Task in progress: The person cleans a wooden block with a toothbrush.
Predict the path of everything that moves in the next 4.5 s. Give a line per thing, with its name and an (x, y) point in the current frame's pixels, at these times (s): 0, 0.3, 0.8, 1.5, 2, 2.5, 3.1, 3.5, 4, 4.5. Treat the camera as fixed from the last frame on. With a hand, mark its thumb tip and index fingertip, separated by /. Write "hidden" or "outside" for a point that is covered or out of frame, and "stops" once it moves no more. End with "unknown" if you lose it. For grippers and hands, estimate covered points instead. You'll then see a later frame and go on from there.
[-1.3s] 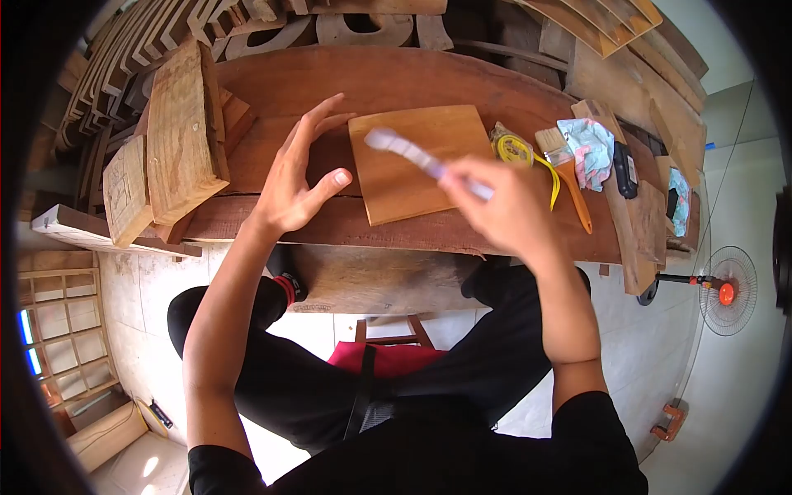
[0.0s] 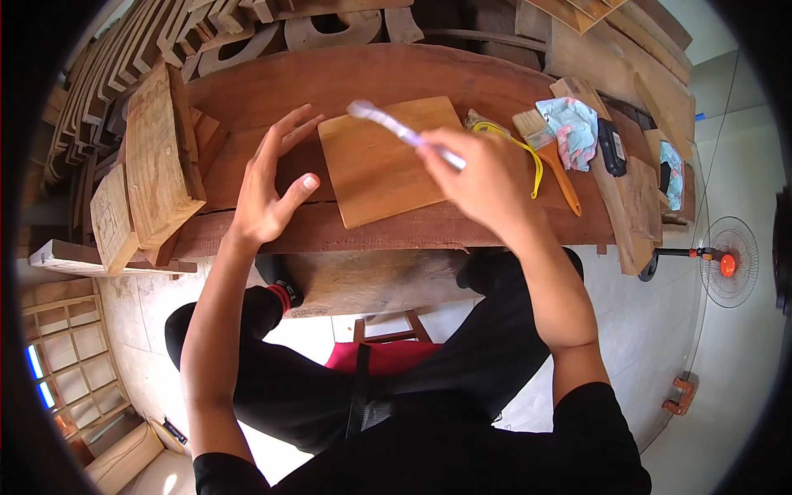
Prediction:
white and purple toothbrush: (407, 135) (415, 128) (414, 139) (387, 176) (437, 131) (418, 146) (424, 145) (439, 136) (429, 143) (389, 207)
left hand: (322, 181)/(303, 109) (322, 180)/(307, 114) (319, 175)/(316, 124) stops
right hand: (418, 151)/(420, 148) (417, 156)/(415, 149) (418, 159)/(417, 144) (406, 183)/(407, 171) (437, 160)/(439, 158) (435, 162)/(436, 153) (436, 160)/(436, 148) (440, 163)/(442, 154) (438, 158)/(437, 151) (419, 200)/(423, 193)

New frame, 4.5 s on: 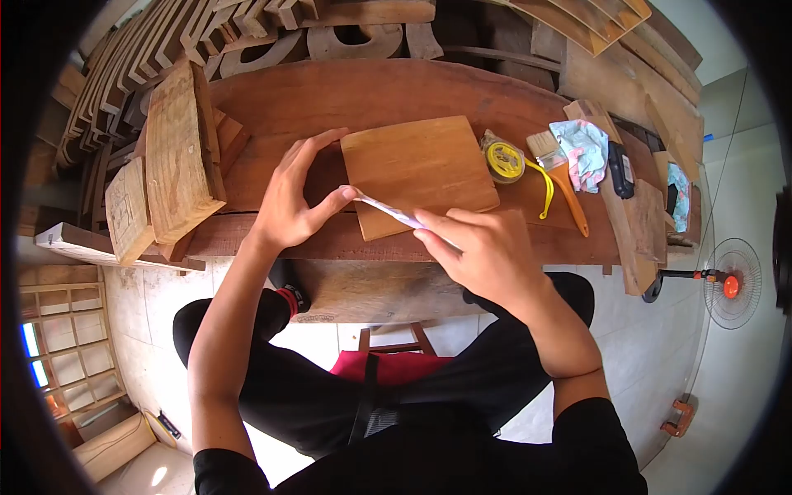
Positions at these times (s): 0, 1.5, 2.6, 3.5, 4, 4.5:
white and purple toothbrush: (407, 220) (431, 204) (466, 166) (458, 181) (411, 227) (456, 202)
right hand: (436, 215)/(440, 209) (456, 213)/(460, 208) (477, 186)/(481, 193) (474, 194)/(479, 187) (456, 218)/(463, 214) (463, 227)/(467, 214)

